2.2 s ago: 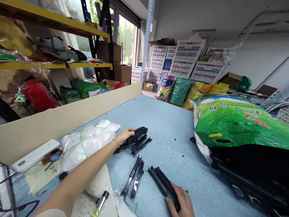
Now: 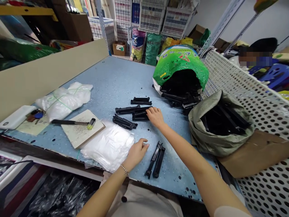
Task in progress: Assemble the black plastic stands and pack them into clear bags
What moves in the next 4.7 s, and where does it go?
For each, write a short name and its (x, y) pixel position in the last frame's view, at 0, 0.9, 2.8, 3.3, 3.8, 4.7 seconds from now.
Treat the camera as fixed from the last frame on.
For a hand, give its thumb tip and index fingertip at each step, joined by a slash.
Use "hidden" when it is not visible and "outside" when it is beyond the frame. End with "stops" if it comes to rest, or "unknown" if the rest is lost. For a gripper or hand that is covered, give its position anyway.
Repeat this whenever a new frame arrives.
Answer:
black plastic stand set: (142, 111) (143, 141) (134, 142) (144, 153) (155, 164) (155, 164)
black plastic stand set: (140, 118) (140, 118) (140, 118) (142, 117) (143, 133) (146, 159)
left hand: (148, 145)/(148, 143) (149, 135)/(148, 138) (140, 132)/(141, 130) (145, 144)/(144, 138) (148, 135)/(142, 122) (145, 146)/(145, 145)
right hand: (148, 115)/(146, 112) (149, 125)/(148, 126) (141, 161)/(143, 164) (148, 122)/(149, 115) (152, 131)/(151, 135) (129, 127)/(128, 121)

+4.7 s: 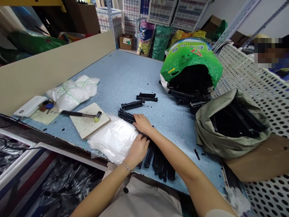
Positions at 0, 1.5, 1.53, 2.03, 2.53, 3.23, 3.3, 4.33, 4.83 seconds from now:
black plastic stand set: (128, 117) (148, 149) (147, 149) (150, 135) stops
black plastic stand set: (133, 104) (134, 104) (135, 104) (138, 138) (139, 140) (143, 141) (143, 140) (127, 148) (126, 148)
left hand: (149, 142)/(150, 141) (146, 145)/(148, 138) (146, 143)/(147, 136) (142, 129)/(144, 126) (138, 126)/(139, 125) unknown
right hand: (134, 122)/(133, 116) (142, 104)/(138, 100) (141, 105)/(139, 102) (145, 130)/(147, 127) (147, 149)/(149, 154) (153, 152)/(153, 137) (145, 159)/(146, 143) (140, 149)/(129, 160) (141, 151)/(129, 162)

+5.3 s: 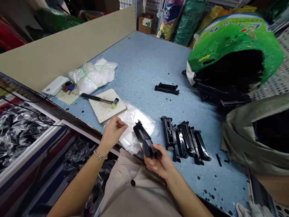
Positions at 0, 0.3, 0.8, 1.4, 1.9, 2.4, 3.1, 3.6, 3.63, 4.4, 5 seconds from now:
black plastic stand set: (168, 133) (168, 133) (168, 133) (168, 133) (168, 133) (168, 133) (167, 130) (162, 125) (163, 126) (148, 142) (150, 143)
black plastic stand set: (145, 140) (139, 140) (145, 137) (139, 141) (141, 138) (95, 164) hidden hidden hidden hidden hidden
clear plastic bag: hidden hidden (132, 132) (126, 131) (134, 132) (99, 157) hidden hidden hidden hidden hidden
left hand: (128, 127)/(122, 126) (127, 129)/(124, 128) (125, 131)/(128, 130) (117, 129)/(124, 126) (127, 142)/(138, 125) (97, 172)/(104, 166) (135, 131)/(131, 134) (134, 133)/(132, 135) (134, 133)/(131, 135) (135, 132)/(127, 133) (119, 130)/(127, 130)
right hand: (153, 143)/(143, 152) (147, 143)/(141, 152) (154, 142)/(141, 151) (148, 144)/(139, 154) (148, 140)/(141, 151) (158, 139)/(151, 134) (177, 121)/(166, 119) (168, 132)/(164, 131) (168, 133)/(164, 133) (152, 150)/(153, 148) (155, 151)/(156, 152)

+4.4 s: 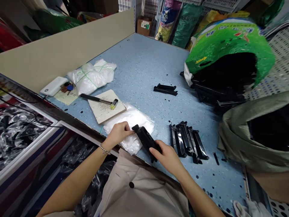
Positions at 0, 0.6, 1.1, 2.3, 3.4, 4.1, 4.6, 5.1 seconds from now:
black plastic stand set: (177, 140) (177, 140) (177, 140) (177, 140) (160, 142) (148, 143) (144, 141) (146, 132)
black plastic stand set: (147, 142) (150, 143) (139, 143) (106, 166) hidden hidden hidden hidden
clear plastic bag: (131, 133) (128, 133) (130, 133) (113, 158) hidden hidden hidden hidden
clear plastic bag: hidden hidden hidden hidden hidden (132, 132) (132, 131) (141, 127)
left hand: (135, 132)/(127, 133) (119, 130)/(127, 130) (120, 138)/(128, 120) (107, 173)/(116, 158) (134, 130)/(128, 129) (129, 128)/(125, 127) (128, 130)/(132, 125) (135, 148)/(147, 135)
right hand: (152, 149)/(152, 148) (154, 151)/(156, 151) (145, 145)/(141, 150) (144, 160)/(136, 153) (161, 151)/(157, 150) (150, 152)/(148, 152) (151, 150)/(148, 151) (149, 141)/(143, 141)

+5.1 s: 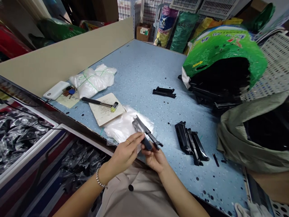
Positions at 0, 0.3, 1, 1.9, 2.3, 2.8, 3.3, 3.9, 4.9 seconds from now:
black plastic stand set: (198, 148) (198, 148) (198, 148) (198, 148) (198, 148) (198, 148) (198, 148) (198, 148) (160, 144)
black plastic stand set: (183, 137) (183, 137) (165, 137) (156, 144) (150, 143) (149, 146) (157, 142) (121, 160) hidden
clear plastic bag: hidden hidden hidden hidden (132, 134) (131, 135) (130, 133) (120, 151) hidden
left hand: (135, 149)/(146, 136) (136, 159)/(151, 148) (126, 148)/(124, 150) (134, 132)/(132, 134) (131, 133)/(126, 131) (124, 136)/(130, 129) (122, 136)/(128, 124) (121, 175)/(129, 168) (133, 132)/(130, 133)
right hand: (148, 143)/(143, 143) (142, 148)/(143, 140) (168, 143)/(159, 137) (158, 149)/(153, 146) (155, 150)/(150, 148) (151, 151)/(146, 149) (157, 149)/(151, 145) (149, 158)/(143, 149) (162, 149)/(159, 152)

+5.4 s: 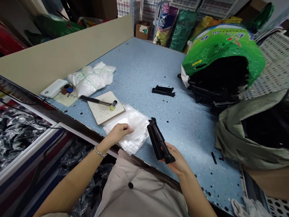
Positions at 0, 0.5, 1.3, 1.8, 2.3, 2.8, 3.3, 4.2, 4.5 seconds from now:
black plastic stand set: (159, 141) (153, 141) (143, 142) (154, 142) (150, 136) (144, 132) (150, 140) (145, 139) (145, 139)
left hand: (133, 131)/(128, 133) (131, 133)/(127, 133) (127, 131)/(124, 128) (134, 133)/(130, 127) (136, 132)/(131, 125) (125, 128)/(119, 125) (134, 131)/(130, 127) (130, 132)/(130, 134) (119, 132)/(121, 133)
right hand: (162, 146)/(158, 148) (155, 149)/(151, 147) (147, 148)/(143, 146) (156, 146)/(153, 152) (161, 140)/(156, 132) (158, 138)/(151, 131) (158, 141)/(151, 133) (151, 142)/(147, 134) (151, 143)/(147, 135)

